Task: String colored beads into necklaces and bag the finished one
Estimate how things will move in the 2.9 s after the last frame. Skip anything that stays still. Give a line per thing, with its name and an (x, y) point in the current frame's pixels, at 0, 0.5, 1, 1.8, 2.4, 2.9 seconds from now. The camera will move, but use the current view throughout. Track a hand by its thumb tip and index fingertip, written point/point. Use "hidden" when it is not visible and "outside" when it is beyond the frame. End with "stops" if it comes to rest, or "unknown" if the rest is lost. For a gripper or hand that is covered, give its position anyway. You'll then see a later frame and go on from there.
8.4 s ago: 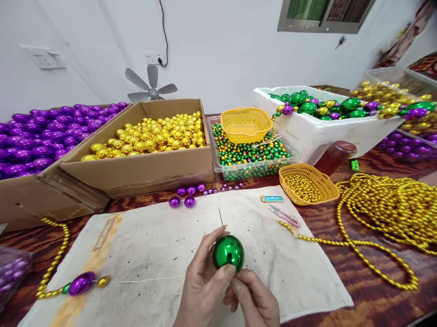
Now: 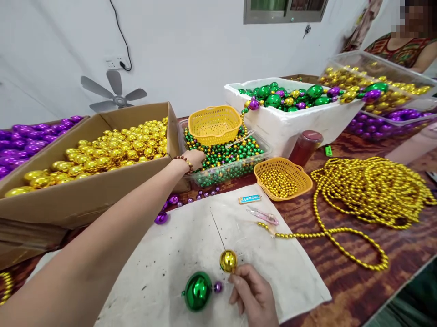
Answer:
long beading needle: (218, 233) hidden hidden (211, 238) (213, 234) (208, 236)
small green bead: hidden hidden (195, 209) (191, 213) (219, 247) (216, 252)
round purple bead: (161, 218) (161, 218) (161, 218) (161, 218) (161, 219) (173, 220)
left hand: (207, 165)/(206, 161) (210, 155)/(210, 153) (192, 207)/(198, 203) (191, 214)/(196, 205) (163, 217)/(159, 212) (169, 218)/(175, 206)

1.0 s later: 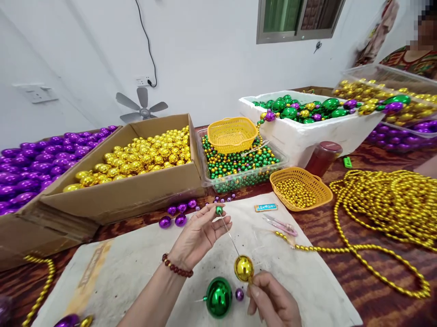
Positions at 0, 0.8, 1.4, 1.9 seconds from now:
small green bead: (219, 211) (215, 215) (238, 252) (235, 256)
round purple bead: (180, 220) (180, 220) (182, 220) (197, 221)
left hand: (217, 209)/(222, 205) (215, 215)/(220, 208) (184, 218)/(180, 213) (194, 218)/(199, 207)

